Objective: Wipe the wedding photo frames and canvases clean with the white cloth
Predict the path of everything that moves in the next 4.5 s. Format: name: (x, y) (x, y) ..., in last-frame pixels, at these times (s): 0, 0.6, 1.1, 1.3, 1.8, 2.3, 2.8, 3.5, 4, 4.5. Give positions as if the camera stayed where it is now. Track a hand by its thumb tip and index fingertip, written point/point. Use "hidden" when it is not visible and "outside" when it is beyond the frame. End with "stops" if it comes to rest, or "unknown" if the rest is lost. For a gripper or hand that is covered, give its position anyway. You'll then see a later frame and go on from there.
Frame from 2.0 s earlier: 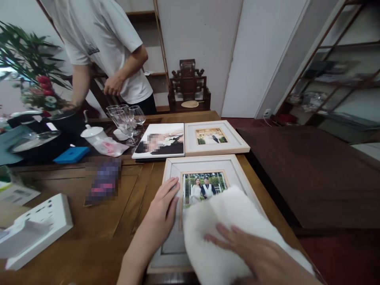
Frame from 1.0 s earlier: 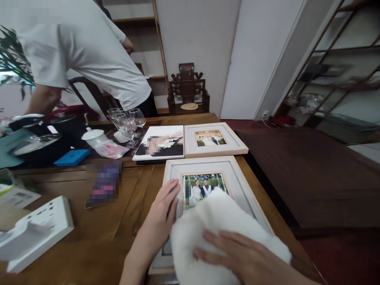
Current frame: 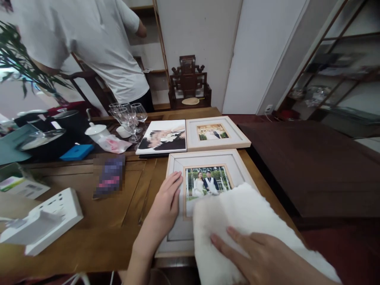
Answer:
white cloth: (246, 236) (219, 156) (233, 232) (222, 179) (220, 208) (217, 185) (209, 217) (265, 151) (183, 158) (233, 155)
right hand: (219, 274)/(219, 265) (220, 174)/(201, 169) (212, 277)/(203, 258) (231, 200)/(211, 205) (197, 238)/(201, 236) (237, 209)/(208, 206) (183, 244)/(185, 235) (261, 161)/(264, 155) (186, 169)/(175, 171) (248, 165)/(231, 170)

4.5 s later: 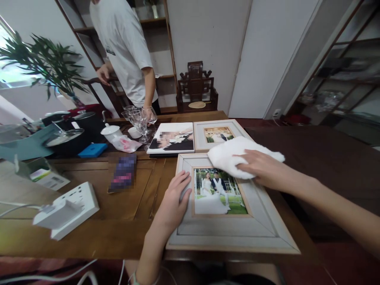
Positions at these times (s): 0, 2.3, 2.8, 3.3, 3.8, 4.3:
white cloth: (240, 157) (252, 223) (237, 169) (253, 208) (238, 158) (245, 193)
right hand: (256, 167)/(239, 171) (252, 255)/(241, 256) (243, 190)/(219, 184) (272, 231)/(246, 235) (247, 178)/(224, 170) (275, 227)/(244, 227)

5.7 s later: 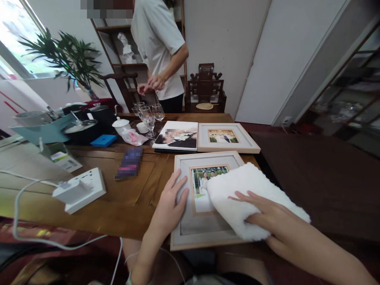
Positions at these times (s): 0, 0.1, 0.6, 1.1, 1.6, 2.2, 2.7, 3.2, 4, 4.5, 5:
white cloth: (249, 199) (250, 199) (246, 145) (255, 225) (242, 166) (259, 226) (212, 144) (238, 158) (208, 204) (265, 208) (263, 156)
left hand: (188, 189)/(188, 177) (186, 189)/(187, 179) (190, 179)/(191, 170) (189, 180)/(191, 170) (192, 182)/(197, 172) (191, 178)/(195, 169) (190, 179)/(195, 170) (190, 179)/(194, 169) (189, 168)/(195, 167) (194, 178)/(196, 169) (196, 184)/(195, 168)
right hand: (275, 232)/(241, 224) (275, 231)/(240, 222) (247, 169)/(230, 166) (257, 247)/(242, 251) (254, 190)/(235, 180) (262, 245)/(238, 242) (218, 161)/(199, 157) (244, 173)/(225, 173) (186, 224)/(188, 218) (257, 232)/(248, 239) (268, 170)/(257, 171)

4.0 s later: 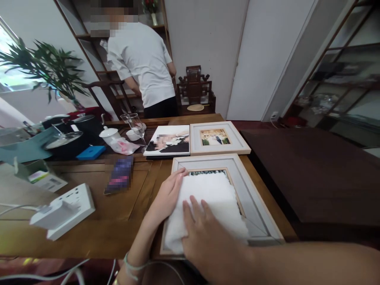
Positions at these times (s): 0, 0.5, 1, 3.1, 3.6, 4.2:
white cloth: (205, 210) (261, 207) (254, 155) hidden (233, 168) (235, 173)
left hand: (182, 174)/(189, 172) (188, 184)/(190, 173) (192, 190)/(189, 173) (187, 183)/(192, 174) stops
right hand: (183, 235)/(185, 228) (255, 234)/(247, 242) (260, 169)/(250, 171) unknown

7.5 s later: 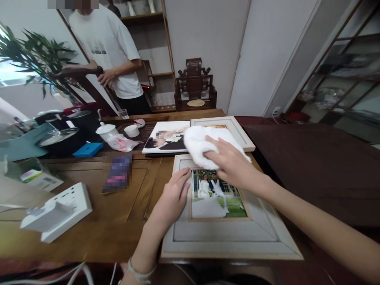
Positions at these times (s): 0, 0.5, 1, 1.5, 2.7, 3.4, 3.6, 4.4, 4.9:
white cloth: (214, 147) (234, 159) (243, 160) (271, 232) (236, 194) (244, 222) (247, 231) (241, 224) (233, 179)
right hand: (221, 166)/(199, 156) (244, 176)/(218, 169) (253, 174)/(231, 167) (289, 272)/(260, 265) (244, 220)/(218, 208) unknown

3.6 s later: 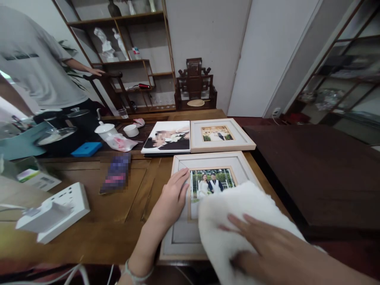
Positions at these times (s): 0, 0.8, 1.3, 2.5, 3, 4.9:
white cloth: (246, 234) (241, 226) (232, 180) (260, 155) (202, 159) hidden
left hand: (187, 184)/(192, 173) (187, 183)/(191, 173) (187, 183)/(191, 173) (193, 190)/(194, 175) stops
right hand: (257, 254)/(225, 247) (232, 262)/(226, 261) (235, 206)/(209, 191) (268, 165)/(253, 171) (205, 174)/(189, 172) unknown

